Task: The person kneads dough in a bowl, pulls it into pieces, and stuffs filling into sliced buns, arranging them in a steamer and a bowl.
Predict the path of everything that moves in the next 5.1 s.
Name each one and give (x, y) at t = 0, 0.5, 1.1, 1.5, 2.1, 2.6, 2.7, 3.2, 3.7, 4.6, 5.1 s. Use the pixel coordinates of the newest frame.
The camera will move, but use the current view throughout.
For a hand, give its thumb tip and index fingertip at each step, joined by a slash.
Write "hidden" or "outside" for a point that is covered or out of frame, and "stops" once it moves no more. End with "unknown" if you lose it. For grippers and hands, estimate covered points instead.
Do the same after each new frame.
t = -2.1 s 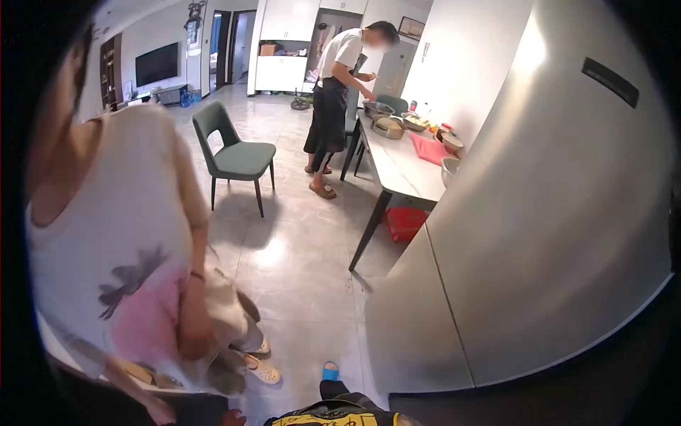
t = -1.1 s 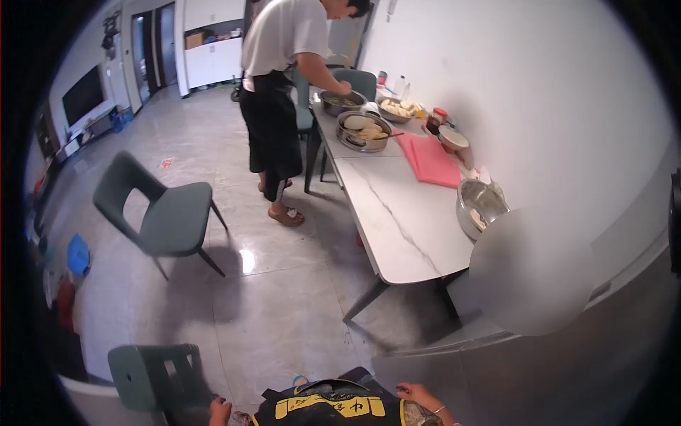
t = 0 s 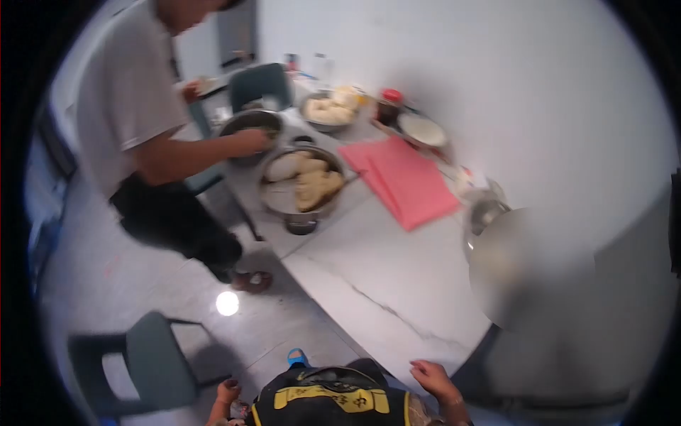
large shiny steel mixing bowl: (498, 236) (498, 236) (498, 236) (499, 247) (456, 296) (450, 288) (449, 287) (448, 289) stops
lump of white dough: (492, 259) (492, 259) (492, 259) (491, 262) (450, 311) (436, 311) (434, 310) (432, 312) (427, 311) (429, 319) (424, 309)
left hand: (241, 388)/(238, 385) (231, 353)/(228, 351) (244, 377)/(241, 375) (248, 393)/(245, 391) (373, 313)/(366, 297) (410, 284)/(407, 267) (408, 281)/(407, 264) (404, 280)/(406, 266) (403, 279)/(406, 265) (400, 283)/(399, 267) (406, 279)/(405, 264)
right hand: (413, 370)/(413, 363) (405, 390)/(409, 382) (504, 296)/(494, 299) (497, 277)/(492, 278) (502, 312)/(508, 302) (450, 299)/(464, 297) (447, 301)/(458, 298) (460, 300)/(465, 306) (437, 300)/(439, 307) (426, 294)/(426, 294) (421, 326)/(434, 292)

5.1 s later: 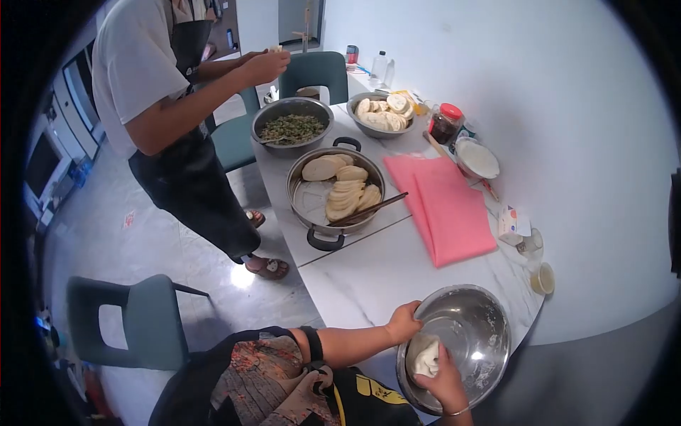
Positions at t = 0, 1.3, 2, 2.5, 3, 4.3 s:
large shiny steel mixing bowl: (454, 348) (453, 346) (449, 334) (454, 341) (449, 344) (444, 323)
lump of white dough: (428, 358) (434, 341) (439, 347) (436, 357) (442, 363) (454, 321)
left hand: (419, 321)/(423, 305) (417, 320)/(421, 302) (414, 305)/(421, 290) (424, 319)/(433, 303) (418, 317)/(426, 300) (428, 281)/(452, 306)
right hand: (418, 375)/(443, 344) (436, 338)/(448, 316) (456, 372)/(461, 349) (412, 351)/(420, 339) (441, 376)/(453, 360) (476, 353)/(495, 325)

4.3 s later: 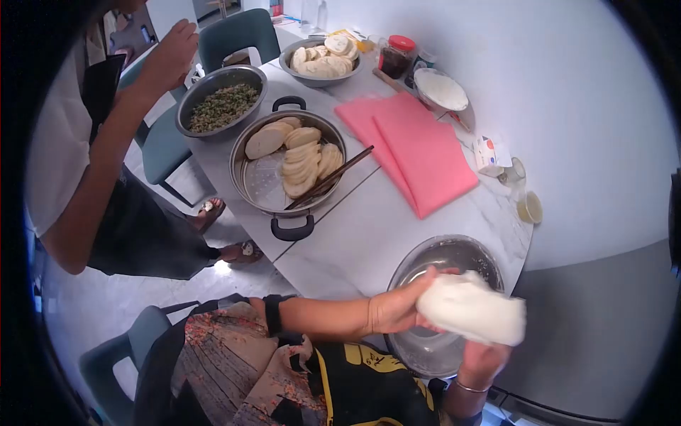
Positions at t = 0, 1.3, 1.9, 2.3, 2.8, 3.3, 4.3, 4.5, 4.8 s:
lump of white dough: (470, 309) (399, 252) (376, 210) (299, 171) (270, 169) (273, 160) (432, 115) (420, 109) (408, 89)
left hand: (429, 262)/(457, 277) (375, 225)/(390, 204) (274, 167)/(290, 151) (225, 182)/(226, 176) (214, 189)/(213, 181) (210, 184)/(211, 175) (367, 116)/(361, 102) (365, 112)/(365, 108) (365, 121)/(368, 122)
right hand: (495, 332)/(509, 295) (397, 272)/(421, 212) (382, 186)/(363, 161) (303, 152)/(300, 149) (268, 150)/(271, 149) (282, 141)/(282, 138) (446, 96)/(445, 95) (434, 91)/(433, 90) (418, 73)/(420, 72)

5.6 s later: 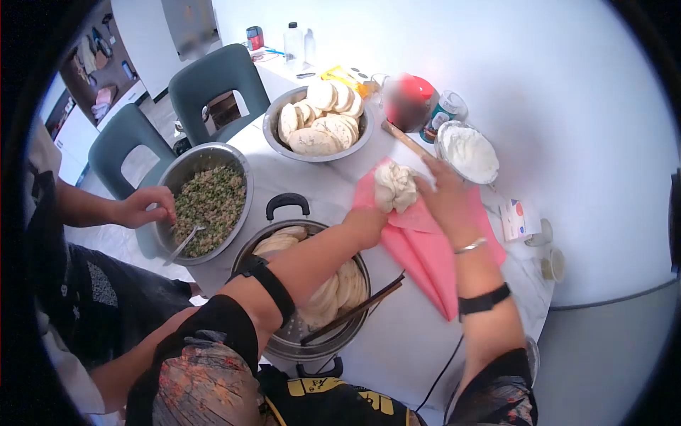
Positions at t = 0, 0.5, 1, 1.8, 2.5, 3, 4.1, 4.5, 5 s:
large shiny steel mixing bowl: (500, 378) (500, 378) (488, 376) (487, 368) (488, 362) (490, 357) (480, 354) (483, 355) (489, 354)
folded pink silicone mat: (428, 236) (440, 245) stops
left hand: (375, 234)/(378, 227) (434, 281)/(443, 261) (388, 419)/(395, 404) (360, 421)/(362, 405) (337, 411)/(339, 394) (304, 365)/(311, 354) (187, 235)/(182, 220) (205, 248)/(200, 230) (248, 282)/(241, 261)
right hand: (420, 184)/(428, 161) (556, 393)/(560, 387) (486, 423)/(484, 414) (483, 422)/(485, 406) (479, 413)/(477, 403) (479, 409)/(472, 401) (471, 408)/(473, 399) (470, 411)/(471, 401) (480, 405)/(472, 397)

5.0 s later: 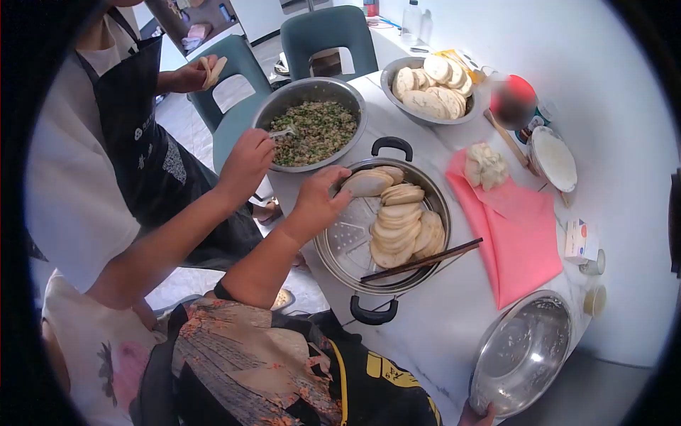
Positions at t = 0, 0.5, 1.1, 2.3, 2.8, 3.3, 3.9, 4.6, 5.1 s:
large shiny steel mixing bowl: (521, 355) (521, 372) (522, 367) (529, 377) (528, 376) (530, 378) (531, 376) stops
left hand: (348, 192)/(347, 172) (337, 194)/(338, 176) (370, 212)/(377, 194) (380, 297)/(389, 276) (393, 300)/(400, 279) (407, 292)/(412, 275) (433, 183)/(436, 185) (420, 108)/(416, 108) (422, 111)/(414, 107)
right hand: (495, 403)/(489, 395) (480, 416)/(486, 412) (477, 405)/(482, 399) (503, 421)/(500, 410) (500, 419)/(497, 409) (502, 419)/(499, 407) (501, 417)/(497, 408) stops

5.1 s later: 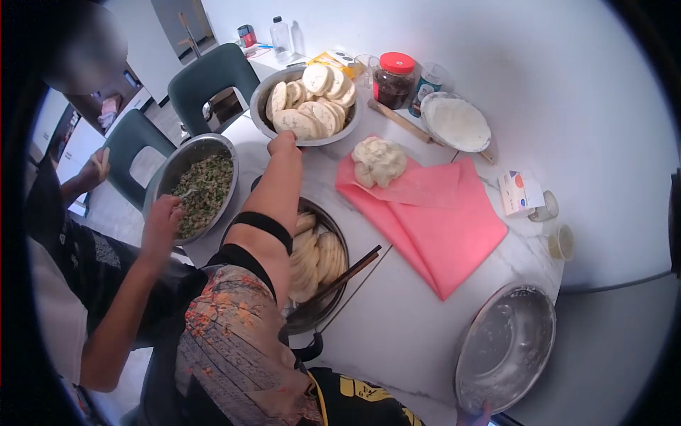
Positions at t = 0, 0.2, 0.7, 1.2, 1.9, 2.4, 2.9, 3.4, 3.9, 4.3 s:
large shiny steel mixing bowl: (505, 349) (507, 348) (518, 353) stops
grey metal bowl of stuffed slices: (305, 105) (325, 97) (434, 273) (403, 381) (393, 386) (388, 386) (388, 382) (392, 377) (392, 368) (390, 365)
stack of stuffed white slices: (327, 82) (352, 71) (500, 218) (448, 368) (438, 354) (435, 352) (435, 348) (437, 353) (528, 331) (517, 322)
left hand: (295, 133)/(288, 132) (300, 130)/(300, 124) (355, 331)/(352, 306) (349, 408)/(353, 390) (350, 418)/(354, 407) (330, 402)/(336, 392) (322, 394)/(329, 385) (318, 385)/(323, 376) stops
right hand: (490, 399)/(484, 392) (490, 401)/(488, 389) (512, 397)/(511, 388) (516, 393)/(510, 386) (447, 376)/(464, 362) (430, 370)/(455, 360) (427, 362)/(447, 343) (443, 382)/(456, 355) (533, 349)/(538, 329) (520, 331)/(528, 313)

